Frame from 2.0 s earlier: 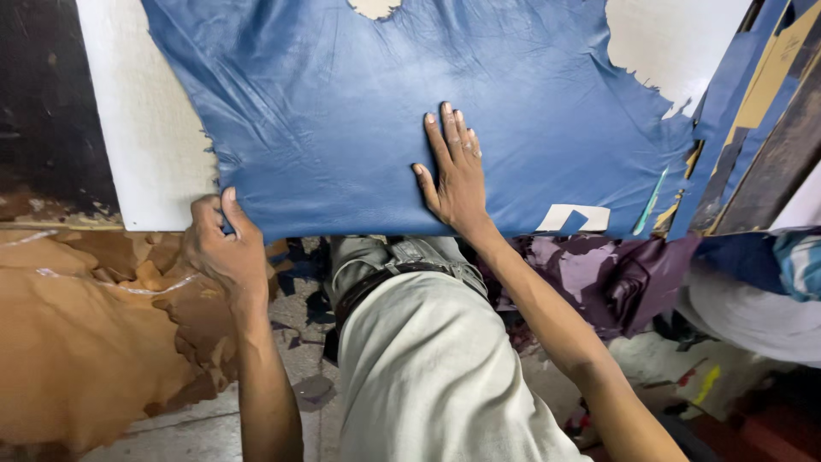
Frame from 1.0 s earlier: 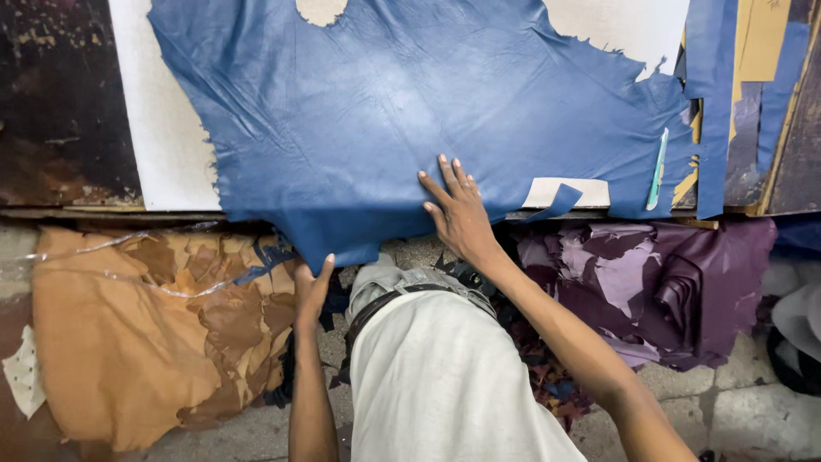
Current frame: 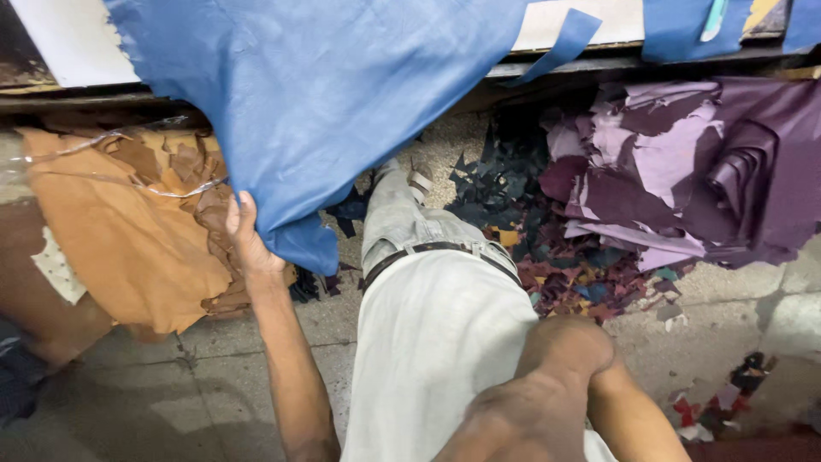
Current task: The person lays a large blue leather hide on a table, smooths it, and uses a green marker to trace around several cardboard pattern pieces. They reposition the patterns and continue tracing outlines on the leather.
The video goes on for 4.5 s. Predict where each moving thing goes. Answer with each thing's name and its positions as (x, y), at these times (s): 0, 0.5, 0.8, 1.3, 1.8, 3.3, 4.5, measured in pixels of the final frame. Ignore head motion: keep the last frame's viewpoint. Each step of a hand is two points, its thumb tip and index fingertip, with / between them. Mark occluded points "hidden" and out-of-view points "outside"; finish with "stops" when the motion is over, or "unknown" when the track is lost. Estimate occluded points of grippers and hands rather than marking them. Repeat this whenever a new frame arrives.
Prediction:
large blue leather hide: (359, 51) (387, 7) outside outside outside outside outside
green pen-like cutter: (716, 18) (716, 18) (716, 18) (716, 18) (716, 18) outside (737, 33)
left hand: (244, 193)/(251, 176) (273, 198)/(273, 191) (296, 187)/(296, 189) (261, 61)/(258, 41) outside (169, 110)/(137, 110) (158, 68)/(154, 86)
right hand: outside (588, 436)/(542, 428) (427, 381)/(381, 361) (468, 345)/(440, 344) (196, 94)/(106, 80) (681, 6)/outside (708, 35)/(725, 50)

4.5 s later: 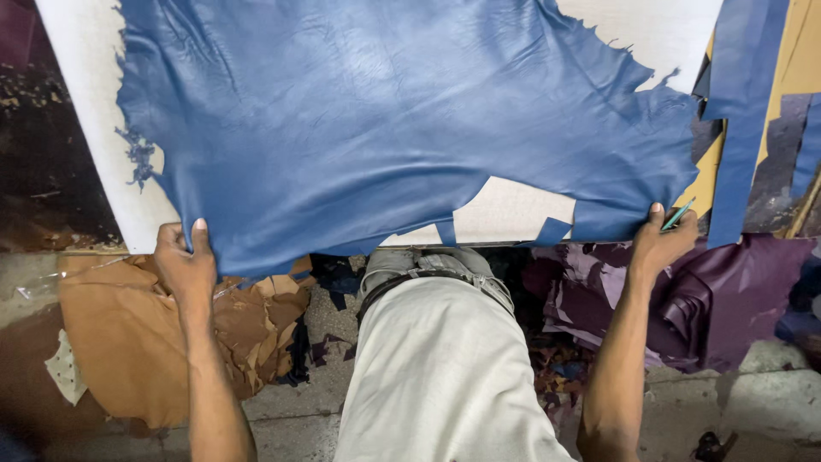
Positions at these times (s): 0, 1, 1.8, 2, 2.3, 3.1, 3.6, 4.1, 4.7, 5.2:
large blue leather hide: (378, 103) (372, 102) (392, 107) (393, 106) (397, 93) (374, 84) stops
green pen-like cutter: (676, 217) (673, 265) (471, 230) (478, 230) (501, 243) (539, 190) outside outside outside outside
left hand: (201, 220)/(194, 232) (638, 174)/(639, 113) (205, 166)/(154, 143) (246, 152)/(196, 129) (463, 204)/(466, 157) (282, 88)/(220, 29) (270, 107)/(217, 44) (254, 105)/(214, 48) (255, 209)/(215, 195) (254, 198)/(216, 176)
right hand: (656, 206)/(669, 221) (672, 248)/(682, 235) (448, 230)/(455, 241) (450, 227)/(460, 239) (475, 226)/(492, 232) (522, 174)/(517, 185) outside outside outside unknown

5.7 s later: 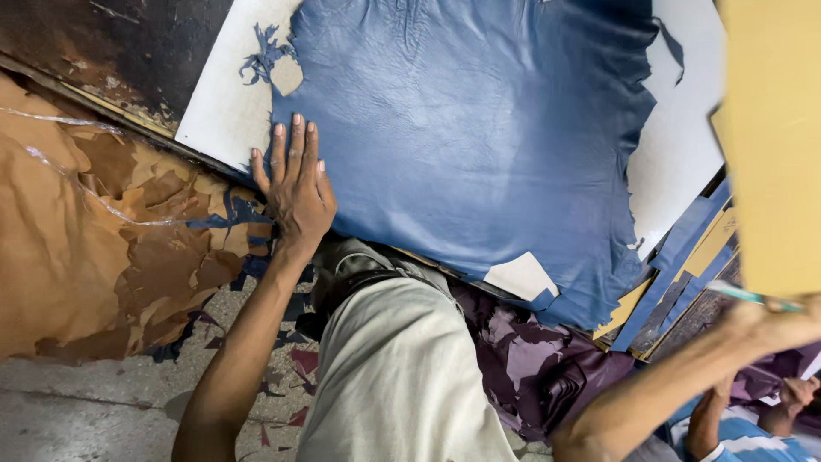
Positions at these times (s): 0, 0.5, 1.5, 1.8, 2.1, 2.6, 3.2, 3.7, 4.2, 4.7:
green pen-like cutter: (753, 298) (608, 265) (620, 253) (592, 242) (585, 251) (584, 243) (597, 251) (599, 247) (574, 228) (579, 228)
tan cardboard sleeve pattern: (776, 141) (497, 156) (497, 162) (482, 164) (478, 163) (460, 163) (456, 168) (450, 172) (450, 168) (532, 211)
left hand: (321, 165)/(309, 128) (371, 167)/(362, 121) (331, 79)/(334, 66) (292, 120)/(296, 89) (296, 164)/(299, 135) (285, 180)/(287, 163) (293, 192)/(297, 180) (288, 192)/(293, 179) (294, 191)/(299, 178) (499, 348)/(505, 342)
right hand: (814, 280)/(820, 270) (607, 235)/(601, 244) (608, 229)/(614, 225) (585, 237)/(589, 212) (581, 236)/(590, 221) (562, 225)/(585, 212) (570, 230)/(589, 217) (577, 223)/(594, 217) (558, 225)/(581, 208) (537, 244)/(584, 223)

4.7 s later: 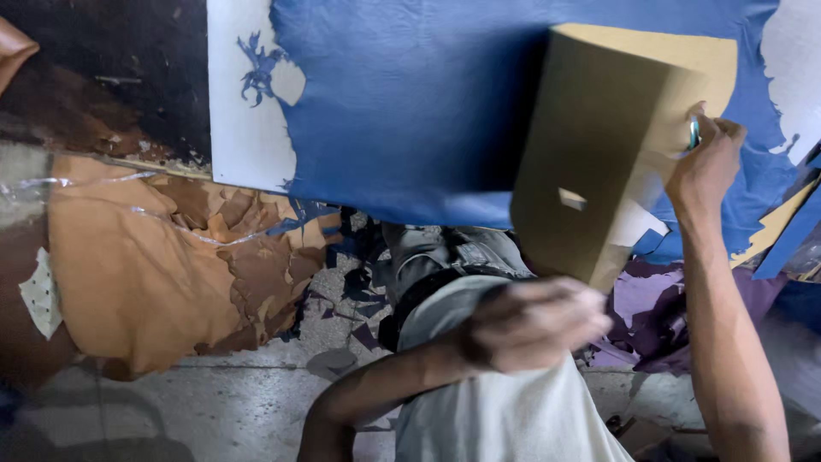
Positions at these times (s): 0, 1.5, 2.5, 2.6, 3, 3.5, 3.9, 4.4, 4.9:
green pen-like cutter: (693, 132) (698, 131) (674, 143) (679, 151) (660, 161) (654, 180) (609, 173) hidden hidden
tan cardboard sleeve pattern: (616, 141) (529, 108) (496, 118) (497, 118) (493, 119) (521, 110) (518, 112) (669, 146) (655, 144)
left hand: (591, 328)/(597, 321) (353, 188)/(350, 168) (345, 193)/(336, 170) (349, 193)/(336, 172) (356, 191)/(333, 172) (368, 189)/(346, 165) (368, 186)/(359, 176) (724, 276)/(723, 267) (699, 278)/(695, 263)
right hand: (633, 166)/(700, 122) (644, 164)/(703, 125) (616, 157)/(678, 119) (619, 156)/(680, 125) (618, 156)/(664, 129) (647, 166)/(650, 146) (570, 203)/(620, 126) (608, 259)/(686, 192) (600, 258)/(686, 190)

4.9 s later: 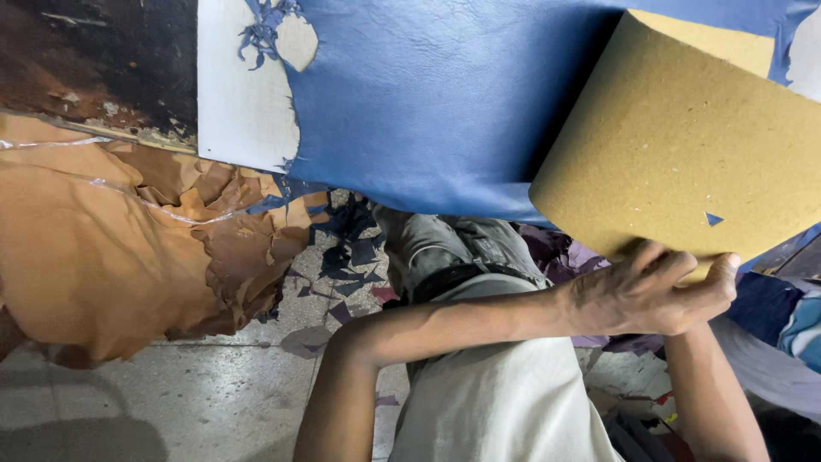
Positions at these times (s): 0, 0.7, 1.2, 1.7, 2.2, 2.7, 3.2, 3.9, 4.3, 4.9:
green pen-like cutter: hidden (612, 165) (580, 194) (610, 257) (511, 341) (608, 234) (585, 207) (419, 55) (384, 47) hidden
tan cardboard sleeve pattern: (680, 141) (525, 102) (522, 86) (537, 93) (406, 183) (522, 92) (507, 84) (533, 93) stops
left hand: (715, 282)/(713, 267) (356, 159)/(342, 142) (425, 156)/(352, 33) (402, 162)/(331, 29) (389, 168)/(323, 29) (386, 149)/(327, 6) (408, 142)/(332, 0) (488, 122)/(415, 41) (520, 121)/(462, 67) (518, 147)/(454, 49)
right hand: (603, 253)/(697, 190) (566, 195)/(632, 119) (554, 195)/(585, 174) (579, 230)/(586, 226) (474, 320)/(492, 308) (590, 208)/(596, 200) (569, 199)/(573, 188) (411, 127)/(351, 127) (406, 132)/(376, 139) outside

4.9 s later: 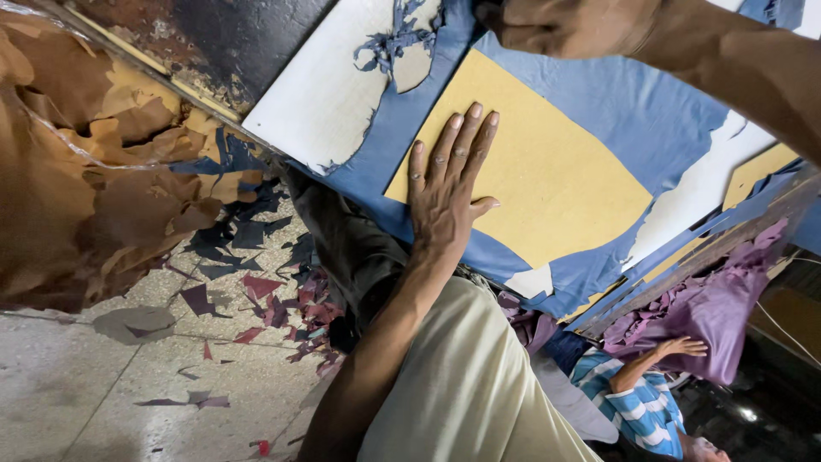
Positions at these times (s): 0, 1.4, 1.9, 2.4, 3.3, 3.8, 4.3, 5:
green pen-like cutter: hidden (616, 196) (611, 188) (608, 186) (502, 264) (496, 281) (508, 317) (450, 235)
left hand: (491, 209)/(493, 120) (423, 182)/(402, 71) (520, 234)/(583, 223) (513, 219)/(571, 218) (508, 200)/(567, 220) (508, 237)/(573, 217) (366, 156)/(420, 81) (403, 107)/(492, 47)
right hand: (520, 70)/(493, 56) (616, 212)/(625, 190) (608, 204)/(617, 185) (594, 205)/(607, 187) (498, 268)/(499, 264) (493, 296)/(495, 282) (489, 288)/(481, 277) (400, 224)/(397, 186)

